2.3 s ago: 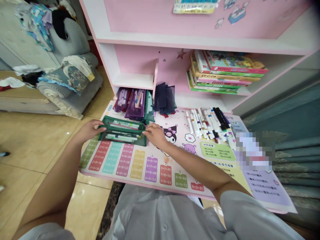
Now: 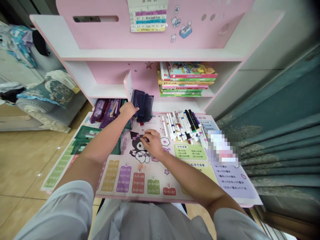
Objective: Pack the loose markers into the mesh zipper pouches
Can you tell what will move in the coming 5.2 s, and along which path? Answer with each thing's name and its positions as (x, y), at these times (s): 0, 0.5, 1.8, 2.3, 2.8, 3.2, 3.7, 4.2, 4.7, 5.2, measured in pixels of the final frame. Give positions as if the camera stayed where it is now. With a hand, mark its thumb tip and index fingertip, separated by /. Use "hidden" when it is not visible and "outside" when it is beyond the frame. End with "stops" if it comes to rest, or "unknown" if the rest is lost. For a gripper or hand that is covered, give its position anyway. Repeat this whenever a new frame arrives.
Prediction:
navy mesh zipper pouch: (139, 103) (138, 97) (148, 150) (153, 152) stops
left hand: (139, 109)/(131, 107) (134, 106)/(129, 109) (140, 152)/(134, 147) (137, 150)/(136, 151) (138, 152)/(136, 151) (140, 152)/(137, 151) stops
right hand: (141, 138)/(141, 140) (141, 138)/(141, 140) (148, 148)/(150, 150) (133, 151)/(138, 151) (135, 148)/(137, 151) (139, 147)/(139, 150) (140, 147)/(141, 151) (141, 147)/(143, 151) (143, 148)/(144, 150) (144, 147)/(147, 150)

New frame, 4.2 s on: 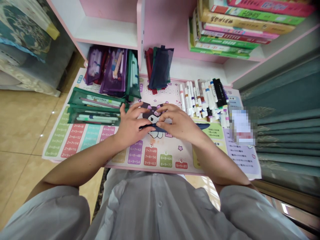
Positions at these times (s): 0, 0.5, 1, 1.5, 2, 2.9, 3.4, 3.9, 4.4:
right hand: (157, 122)/(159, 127) (159, 122)/(161, 126) (162, 122)/(165, 126) (164, 122)/(167, 126) (166, 121)/(169, 126) (170, 120)/(172, 125) (173, 119)/(175, 123) (175, 119)/(177, 123) (177, 118)/(180, 122)

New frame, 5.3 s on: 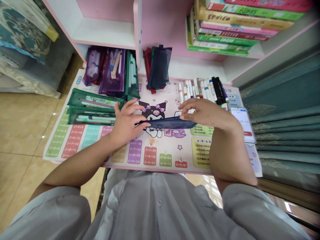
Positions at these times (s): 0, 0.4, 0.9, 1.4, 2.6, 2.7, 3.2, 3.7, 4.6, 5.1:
navy mesh zipper pouch: (169, 123) (169, 123) (169, 122) (170, 122) (169, 121) (169, 121) (169, 119) (170, 118) (169, 112) (162, 101)
left hand: (150, 123)/(144, 123) (150, 123)/(145, 123) (150, 123)/(145, 123) (148, 122)/(144, 123) (148, 122)/(143, 123) (148, 122)/(143, 123) (148, 122)/(144, 123) (148, 122)/(144, 123) (147, 120)/(142, 123) (144, 117)/(139, 124)
right hand: (182, 116)/(185, 120) (184, 115)/(187, 119) (186, 114)/(189, 118) (189, 113)/(191, 117) (194, 110)/(198, 113) (195, 110)/(198, 113) (197, 109)/(199, 112) (201, 108)/(201, 110) (197, 94)/(202, 98) (163, 98)/(170, 105)

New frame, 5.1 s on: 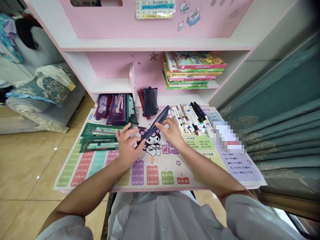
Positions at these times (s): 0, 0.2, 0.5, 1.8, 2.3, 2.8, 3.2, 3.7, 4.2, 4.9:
navy mesh zipper pouch: (155, 125) (155, 126) (155, 129) (157, 141) stops
white marker with pink band: hidden hidden (171, 118) (171, 118) (171, 118) (169, 118) (166, 121) (155, 135) (155, 137) (155, 142)
left hand: (143, 138)/(140, 144) (145, 139)/(142, 146) (148, 142)/(144, 148) (150, 132)/(149, 138) stops
right hand: (155, 123)/(162, 127) (156, 123)/(159, 131) (159, 126)/(160, 133) (160, 128)/(164, 132) (172, 120)/(174, 120) (170, 122)/(172, 122) (167, 124)/(168, 129) (157, 140)/(160, 144) (155, 144)/(158, 146) (179, 119)/(181, 120)

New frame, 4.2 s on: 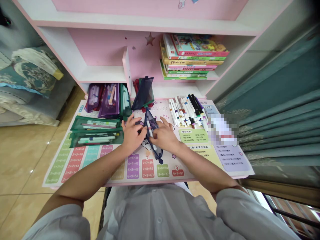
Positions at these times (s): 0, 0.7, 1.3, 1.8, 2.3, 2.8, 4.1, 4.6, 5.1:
white marker: (172, 112) (172, 112) (170, 111) (157, 113) (149, 125) (150, 131) (149, 135) stops
white marker with tan band: hidden hidden hidden hidden hidden (169, 114) (168, 111) (165, 113) (158, 121)
right hand: (150, 138)/(153, 140) (176, 112)/(177, 113) (171, 116)/(174, 116) (162, 122)/(163, 126) (154, 135)/(158, 139) (154, 139)/(155, 142) (167, 116)/(168, 117) (165, 117)/(166, 117) (160, 124)/(162, 129)

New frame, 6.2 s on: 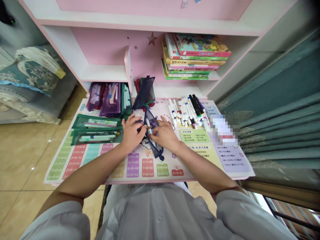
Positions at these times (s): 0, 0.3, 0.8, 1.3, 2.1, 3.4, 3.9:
white marker with purple band: (173, 111) (173, 111) (172, 109) (169, 108) (150, 129) stops
right hand: (149, 135)/(153, 137) (167, 115)/(167, 118) (173, 113)/(176, 114) (170, 115)/(171, 119) (153, 137)/(156, 142) (171, 118)/(174, 118) (167, 120)/(169, 123)

